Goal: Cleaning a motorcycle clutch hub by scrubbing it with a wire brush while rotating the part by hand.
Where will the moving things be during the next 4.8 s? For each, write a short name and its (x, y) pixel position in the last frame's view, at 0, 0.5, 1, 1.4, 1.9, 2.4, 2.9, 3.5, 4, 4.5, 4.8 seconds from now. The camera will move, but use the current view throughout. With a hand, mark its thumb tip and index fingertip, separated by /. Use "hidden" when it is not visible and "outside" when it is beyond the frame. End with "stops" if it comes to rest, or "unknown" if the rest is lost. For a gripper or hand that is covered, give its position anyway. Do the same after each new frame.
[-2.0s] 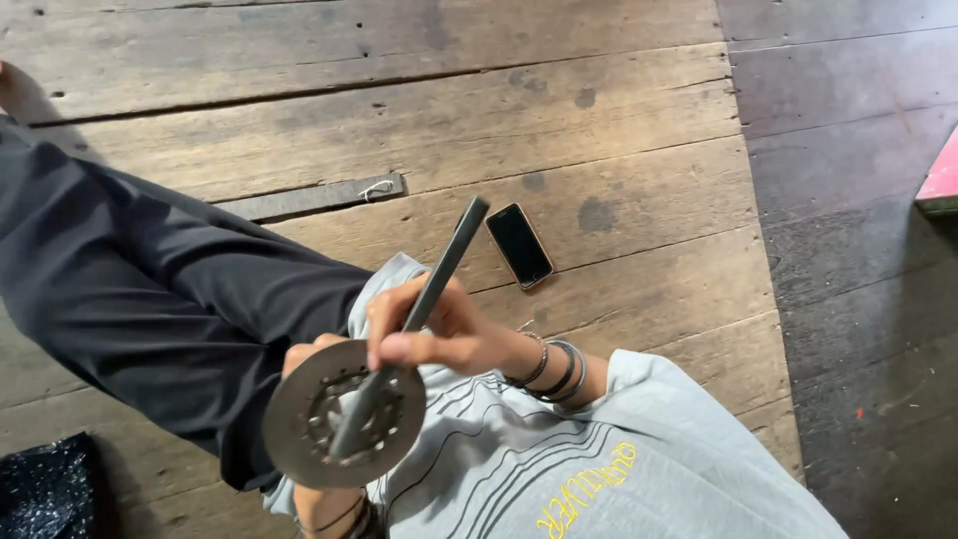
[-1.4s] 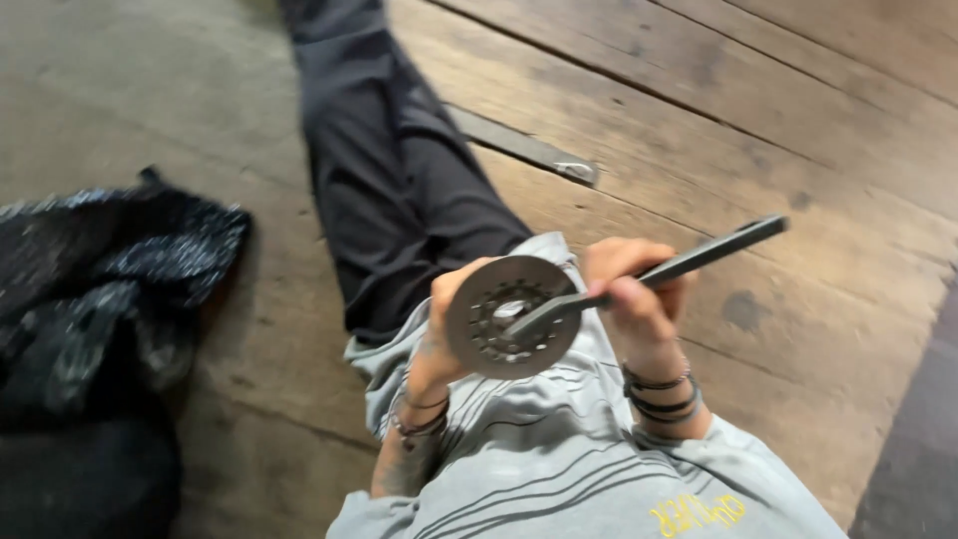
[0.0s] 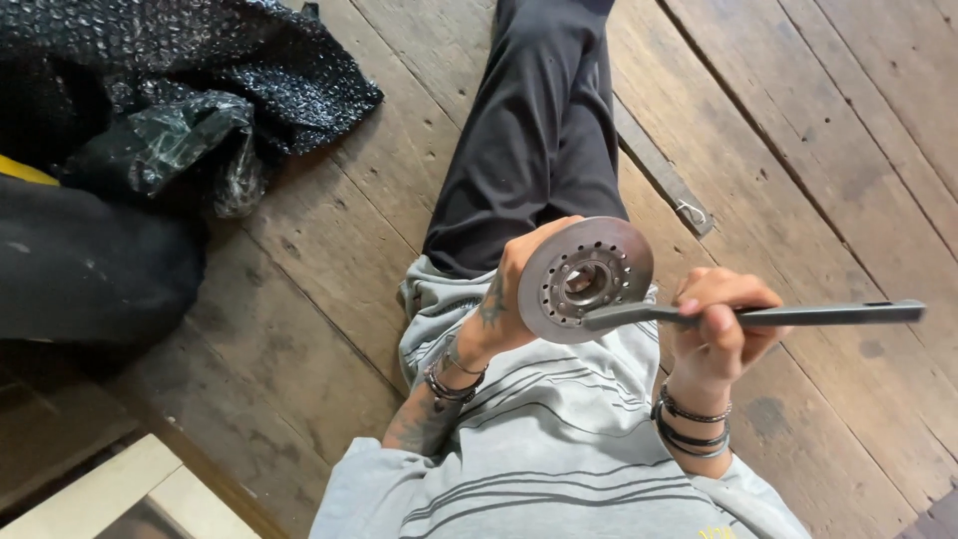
round perforated metal clutch hub: (585, 280) (587, 277) (588, 286) (586, 289) (614, 320) (617, 322) (622, 322) (614, 321) stops
long gray wire brush: (753, 316) (728, 337) (739, 333) (784, 310) (778, 309) (748, 302) (748, 302) (751, 301) (702, 325) (756, 302) (738, 314)
left hand: (601, 280)/(598, 243) (610, 279)/(610, 249) (621, 298)/(623, 265) (623, 307)/(627, 272) (638, 318)/(633, 293) (641, 319)/(628, 293) (649, 315)/(637, 292) (641, 321)/(628, 293) (644, 323)/(634, 292) (632, 320)/(625, 294) (626, 316)/(619, 294)
right hand: (712, 307)/(697, 311) (691, 328)/(675, 335) (703, 327)/(683, 328) (753, 306)/(732, 309) (762, 302)/(730, 303) (728, 310)/(691, 294) (715, 316)/(680, 297) (713, 316)/(681, 297) (671, 339)/(642, 316) (714, 320)/(681, 299) (701, 324)/(675, 306)

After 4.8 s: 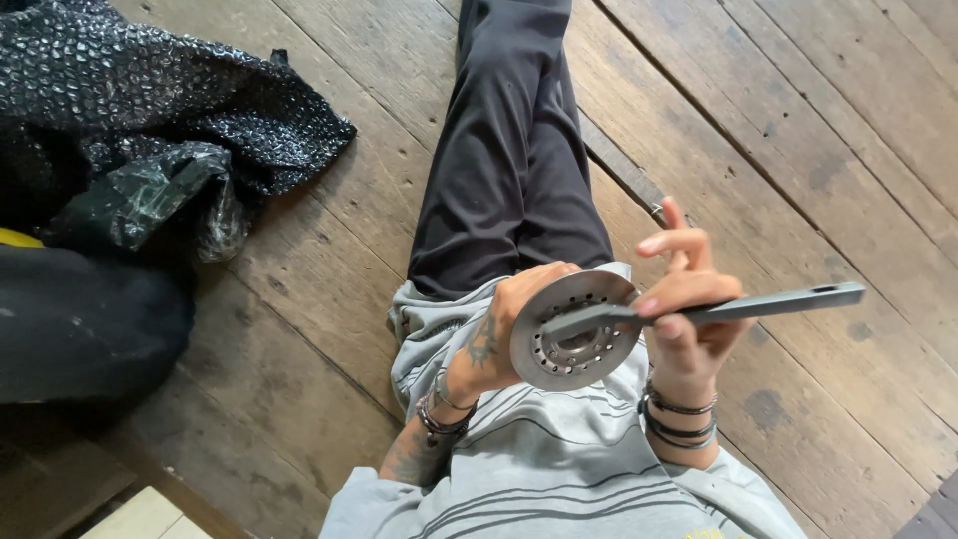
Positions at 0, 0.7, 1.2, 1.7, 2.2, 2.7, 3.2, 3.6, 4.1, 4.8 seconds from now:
round perforated metal clutch hub: (576, 331) (581, 330) (584, 288) (601, 268) (646, 219) (642, 208) (623, 271) (603, 286) (604, 287) (588, 263)
long gray wire brush: (700, 313) (706, 317) (826, 249) (744, 230) (792, 213) (778, 207) (771, 267) (728, 281) (734, 287) (704, 287)
left hand: (590, 325)/(587, 304) (611, 333)/(607, 300) (623, 311)/(615, 213) (640, 247)/(614, 206) (338, 490)/(297, 450) outside (547, 333)/(578, 172) (596, 280)/(615, 261) (581, 286)/(609, 261) (595, 238)/(596, 223)
right hand: (667, 326)/(643, 310) (671, 318)/(645, 314) (833, 247)/(791, 219) (692, 237)/(644, 140) (723, 175)/(706, 112) (722, 163)/(711, 102) (712, 236)/(692, 167) (635, 270)/(648, 165) (631, 277)/(647, 200) (605, 235)/(635, 189)

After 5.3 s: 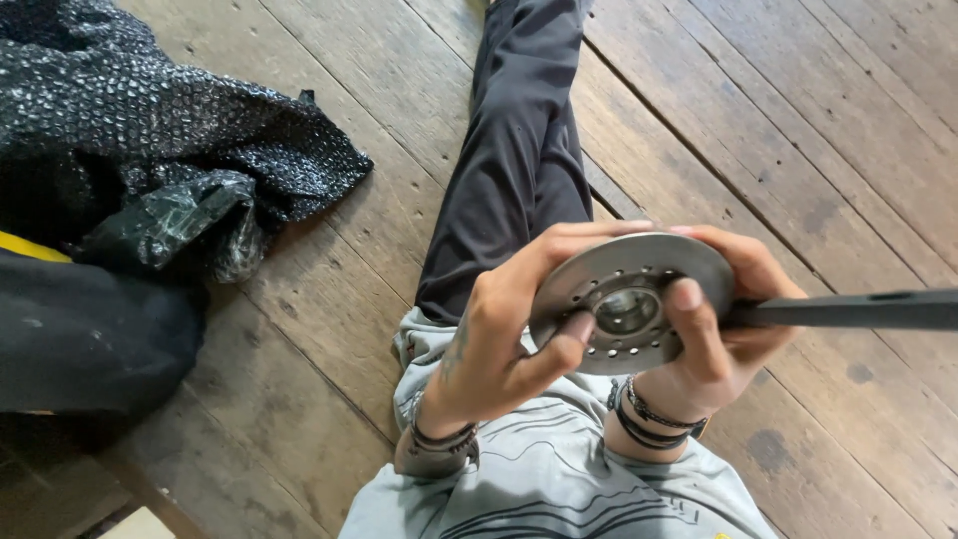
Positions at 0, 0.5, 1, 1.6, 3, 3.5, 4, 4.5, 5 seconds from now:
round perforated metal clutch hub: (630, 304) (635, 308) (664, 306) (654, 309) (638, 297) (632, 296) (615, 285) (620, 291) (593, 302)
long gray wire brush: (763, 313) (772, 363) (794, 326) (787, 336) (776, 318) (760, 318) (742, 313) (745, 314) (705, 336)
left hand: (592, 310)/(626, 240) (635, 285)/(633, 249) (617, 325)/(648, 243) (628, 337)/(626, 257) (585, 338)/(594, 247) (578, 314)/(591, 244) (581, 290)/(580, 233) (559, 316)/(585, 237) (599, 288)/(576, 250)
right hand: (682, 284)/(685, 239) (692, 308)/(702, 266) (738, 298)/(728, 262) (722, 303)/(717, 267) (700, 285)/(701, 241) (694, 283)/(704, 241) (673, 273)/(681, 226) (677, 274)/(675, 227) (627, 284)/(641, 252)

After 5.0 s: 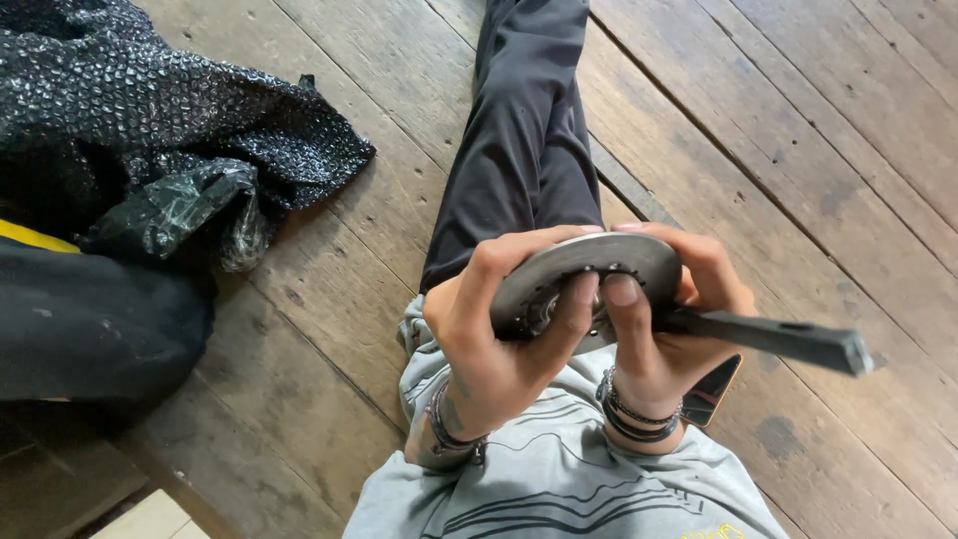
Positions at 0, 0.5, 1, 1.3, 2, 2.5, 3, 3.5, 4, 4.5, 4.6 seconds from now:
round perforated metal clutch hub: (587, 292) (588, 289) (570, 282) (565, 274) (592, 257) (542, 291) (548, 302) (540, 298) (528, 301) (536, 304) (538, 308)
long gray wire brush: (704, 325) (704, 307) (679, 302) (668, 293) (735, 260) (818, 311) (772, 312) (733, 330) (734, 308) (706, 322) (724, 315)
left hand: (591, 278)/(567, 239) (551, 272)/(545, 232) (531, 269)/(525, 231) (523, 268)/(517, 223) (575, 346)/(562, 207) (548, 288)/(547, 253) (551, 286)/(554, 260) (554, 289)/(551, 254) (530, 291)/(535, 250) (530, 286)/(546, 259) (534, 294)/(549, 260)
right hand: (622, 273)/(638, 239) (642, 291)/(645, 222) (602, 301)/(628, 210) (569, 313)/(633, 182) (704, 241)/(661, 191) (953, 314)/(796, 268) (707, 311)/(733, 290) (661, 322)/(713, 297) (694, 281)/(748, 272) (663, 299)/(729, 278) (678, 291)/(743, 277)

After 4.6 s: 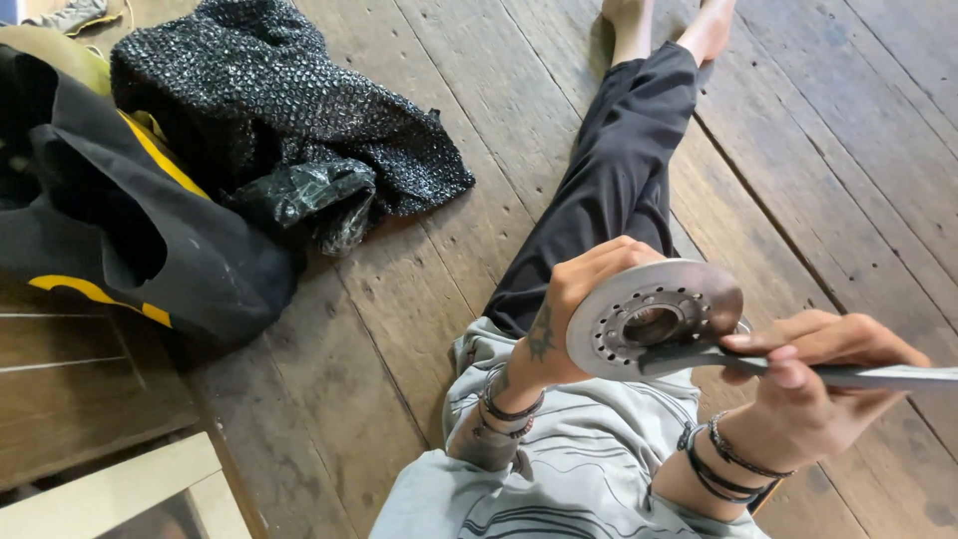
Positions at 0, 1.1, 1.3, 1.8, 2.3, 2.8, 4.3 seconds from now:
round perforated metal clutch hub: (653, 320) (660, 319) (656, 323) (656, 326) (649, 320) (660, 341) (612, 290)
long gray wire brush: (817, 374) (818, 380) (821, 373) (827, 387) (837, 382) (876, 372) (799, 329)
left hand: (658, 304)/(667, 285) (672, 319)/(669, 285) (672, 318)/(669, 284) (677, 331)/(671, 294) (661, 312)/(661, 283) (675, 333)/(674, 305) (649, 283)/(632, 244)
right hand: (774, 344)/(842, 344) (776, 354)/(855, 346) (790, 349)/(854, 342) (794, 350)/(859, 351) (771, 358)/(833, 347) (855, 343)/(871, 341) (774, 372)/(759, 367)

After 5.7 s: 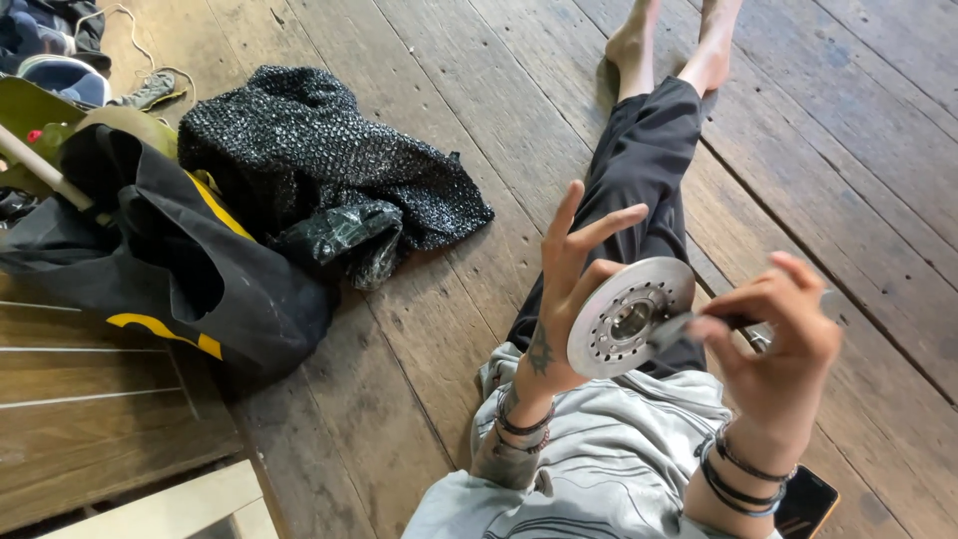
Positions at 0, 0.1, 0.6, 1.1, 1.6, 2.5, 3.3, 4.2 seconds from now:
round perforated metal clutch hub: (630, 317) (631, 320) (628, 313) (645, 304) (643, 301) (626, 302) stops
long gray wire brush: (738, 314) (756, 313) (729, 324) (710, 327) (706, 334) (693, 334) (696, 337) (738, 320)
left hand: (662, 313)/(629, 292) (664, 310)/(630, 291) (658, 314)/(629, 288) (662, 315)/(649, 276) (653, 338)/(653, 267) (633, 336)/(640, 266) (627, 341)/(637, 270) (640, 294)/(630, 262)
right hand: (683, 325)/(710, 317) (697, 316)/(720, 308) (669, 324)/(696, 325) (647, 328)/(677, 332) (636, 342)/(672, 339) (626, 356)/(665, 347) (630, 355)/(668, 347) (672, 332)/(711, 325)

